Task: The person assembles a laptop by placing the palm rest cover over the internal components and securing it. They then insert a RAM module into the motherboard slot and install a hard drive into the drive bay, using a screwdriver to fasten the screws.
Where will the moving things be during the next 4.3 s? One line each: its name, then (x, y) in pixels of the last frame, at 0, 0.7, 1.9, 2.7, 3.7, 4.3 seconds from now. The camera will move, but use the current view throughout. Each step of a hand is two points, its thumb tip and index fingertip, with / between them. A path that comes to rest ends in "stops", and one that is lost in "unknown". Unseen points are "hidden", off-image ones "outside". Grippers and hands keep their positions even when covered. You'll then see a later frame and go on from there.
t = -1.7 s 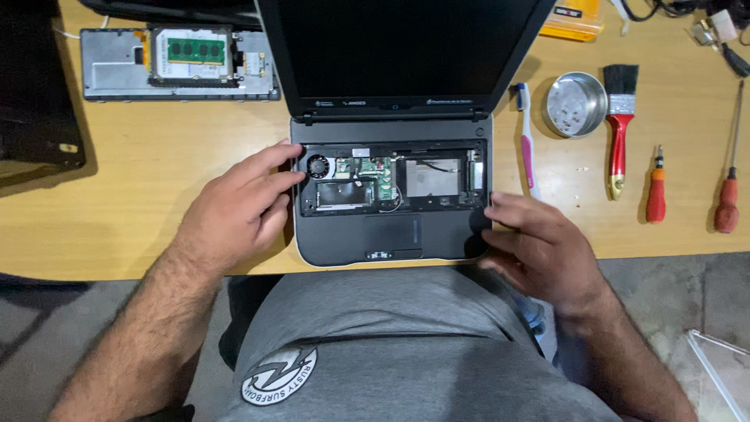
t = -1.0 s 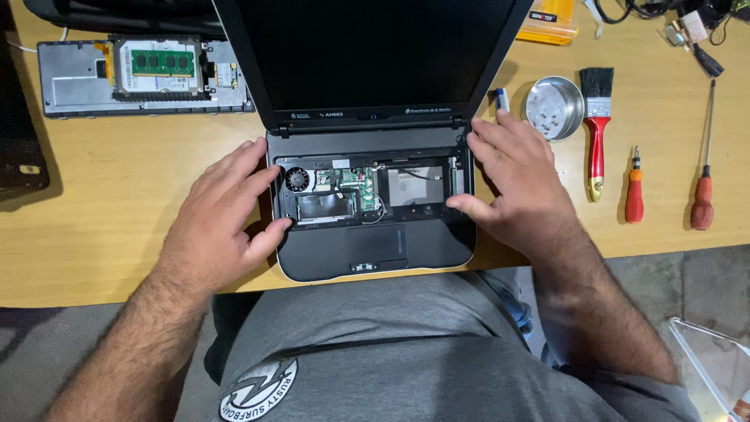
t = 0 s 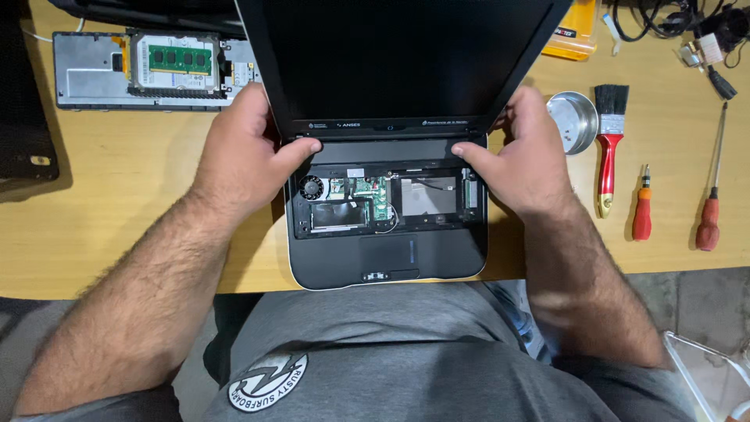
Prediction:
white netbook laptop with black interior: (387, 164) (389, 202) (404, 290) (386, 239) (405, 311) (424, 334)
left hand: (316, 144)/(290, 114) (324, 165)/(301, 149) (271, 232)/(258, 221) (276, 234)/(264, 144) (275, 363)/(266, 324) (269, 389)/(268, 371)
right hand: (456, 146)/(486, 104) (474, 165)/(490, 151) (515, 235)/(519, 242) (485, 264)/(529, 153) (549, 317)/(502, 264) (587, 349)/(519, 282)

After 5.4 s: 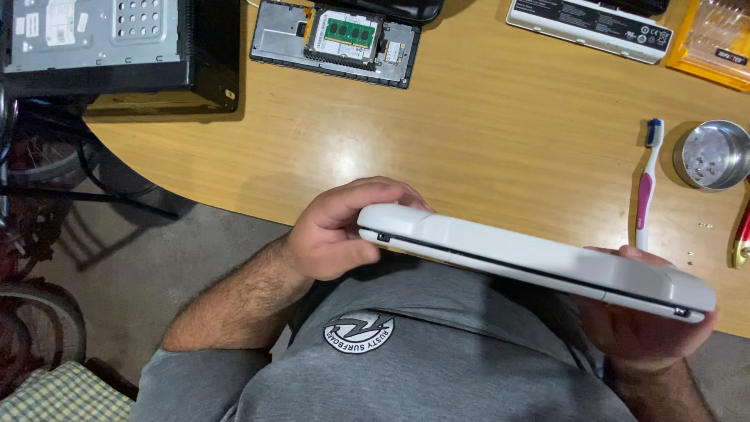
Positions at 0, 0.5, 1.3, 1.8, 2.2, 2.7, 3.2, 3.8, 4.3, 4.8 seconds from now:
white netbook laptop with black interior: (533, 260) (501, 208) (484, 195) (484, 193) (487, 199) (495, 195) (501, 150) (518, 125) (519, 114) (519, 114)
left hand: (377, 253)/(400, 193) (369, 186)/(382, 129) (378, 195)/(417, 98) (377, 209)/(419, 121) (386, 210)/(415, 132) (387, 149)/(412, 124) (411, 59)/(395, 104) (412, 66)/(422, 45) (423, 113)/(431, 97) (435, 122)/(436, 112)
right hand: (593, 305)/(618, 250) (582, 276)/(615, 207) (571, 280)/(590, 175) (560, 289)/(587, 200) (570, 294)/(597, 193) (561, 286)/(594, 210) (556, 283)/(585, 207) (573, 241)/(595, 182) (495, 194)/(493, 177) (519, 164)/(512, 160)

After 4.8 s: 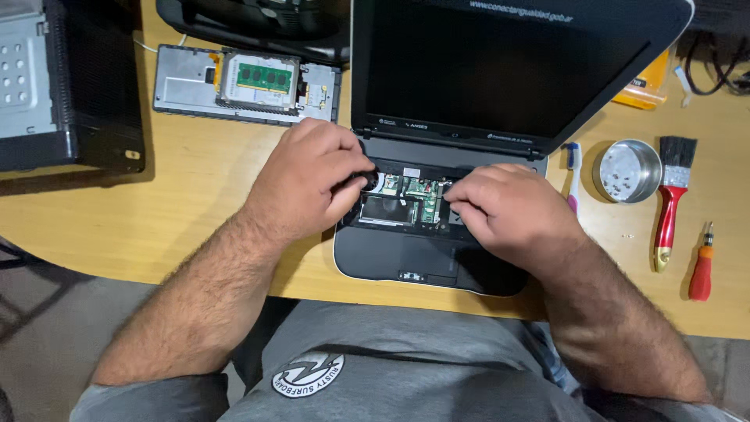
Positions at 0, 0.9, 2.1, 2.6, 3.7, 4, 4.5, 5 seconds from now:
green RAM module: (264, 77) (264, 77) (264, 77) (264, 77) (261, 75) (265, 74) (287, 116) (402, 202)
left hand: (365, 176)/(365, 166) (405, 197)/(398, 196) (405, 181)/(408, 187) (411, 184)/(411, 185) (234, 85)/(253, 51) (244, 89)/(260, 57) (273, 122)/(293, 112) (387, 208)/(395, 196)
right hand: (455, 207)/(449, 200) (461, 194)/(443, 207) (466, 198)/(450, 183) (449, 209)/(439, 197) (448, 210)/(441, 191) (447, 211)/(441, 191) (444, 214)/(439, 195) (417, 215)/(415, 195)

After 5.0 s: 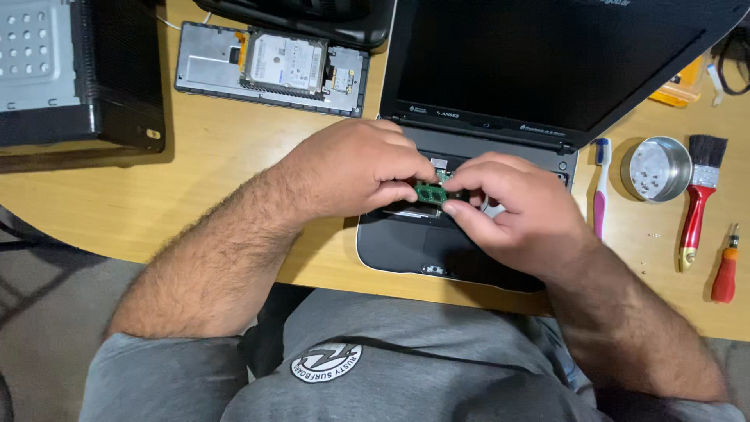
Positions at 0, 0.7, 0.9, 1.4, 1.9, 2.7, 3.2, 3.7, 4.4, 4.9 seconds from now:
green RAM module: (430, 193) (425, 183) (423, 184) (411, 164) (417, 202) (416, 203) (415, 203) (413, 202) (412, 204) (407, 204)
left hand: (418, 198)/(427, 185) (401, 173)/(410, 171) (397, 173)/(404, 178) (380, 154)/(383, 159) (389, 193)/(390, 196) (389, 189)/(384, 199) (389, 188)/(384, 197) (389, 186)/(386, 194) (366, 263)/(384, 202) (361, 252)/(363, 211)
right hand: (448, 206)/(447, 186) (453, 183)/(447, 173) (452, 186)/(445, 177) (454, 187)/(454, 161) (440, 201)/(427, 194) (441, 197)/(427, 194) (450, 196)/(426, 195) (433, 205)/(424, 194) (424, 283)/(422, 194) (423, 288)/(421, 196)

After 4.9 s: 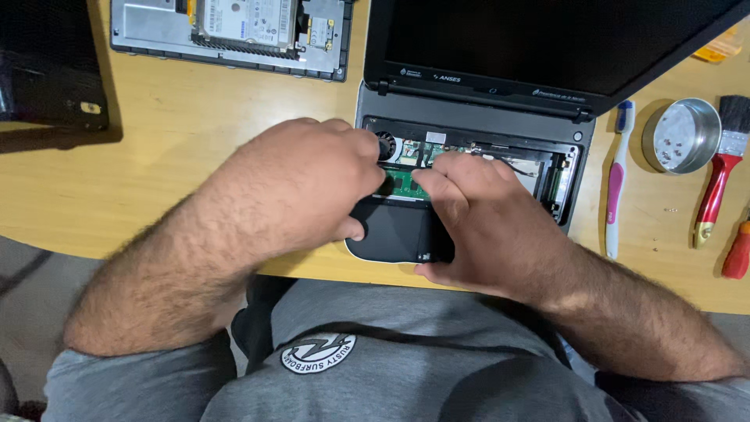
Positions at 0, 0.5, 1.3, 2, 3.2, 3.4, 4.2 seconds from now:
small Wi-Fi card with white label: (321, 33) (321, 33) (321, 33) (321, 33) (335, 26) (336, 21) hidden
left hand: (352, 239)/(353, 193) (347, 222)/(361, 172) (351, 234)/(366, 191) (364, 221)/(379, 184) (301, 54)/(332, 25) (295, 50)/(324, 44) (308, 43)/(313, 6)
right hand: (421, 276)/(418, 176) (421, 279)/(415, 178) (442, 276)/(431, 194) (432, 240)/(443, 200) (561, 164)/(567, 175) (550, 168)/(559, 175) (524, 176)/(537, 178)

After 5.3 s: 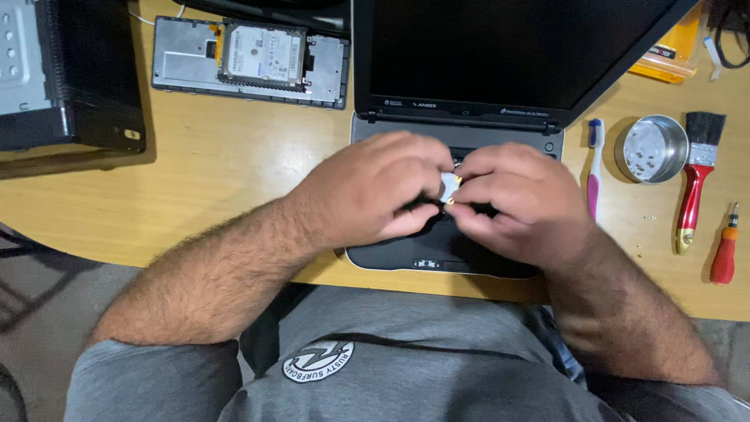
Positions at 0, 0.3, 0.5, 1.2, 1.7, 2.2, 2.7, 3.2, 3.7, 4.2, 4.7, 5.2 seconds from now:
small Wi-Fi card with white label: (450, 188) (480, 179) (449, 194) (443, 192) (442, 194) (441, 192) (441, 192) (443, 193) (444, 193) (444, 193) hidden hidden
left hand: (437, 205)/(435, 188) (395, 182)/(403, 166) (385, 199)/(389, 185) (375, 227)/(376, 194) (364, 231)/(370, 194) (362, 232)/(370, 193) (362, 232)/(369, 194) (300, 83)/(306, 68) (318, 89)/(318, 83) (428, 197)/(430, 205) (504, 255)/(503, 256) (497, 252)/(489, 251)
right hand: (448, 201)/(454, 196) (497, 192)/(491, 193) (461, 199)/(464, 205) (455, 198)/(456, 202) (449, 207)/(453, 202) (466, 198)/(446, 197) (459, 196)/(446, 197) (465, 199)/(448, 198) (476, 190)/(461, 188) (679, 222)/(680, 211) (508, 257)/(518, 255) (515, 259)/(504, 256)

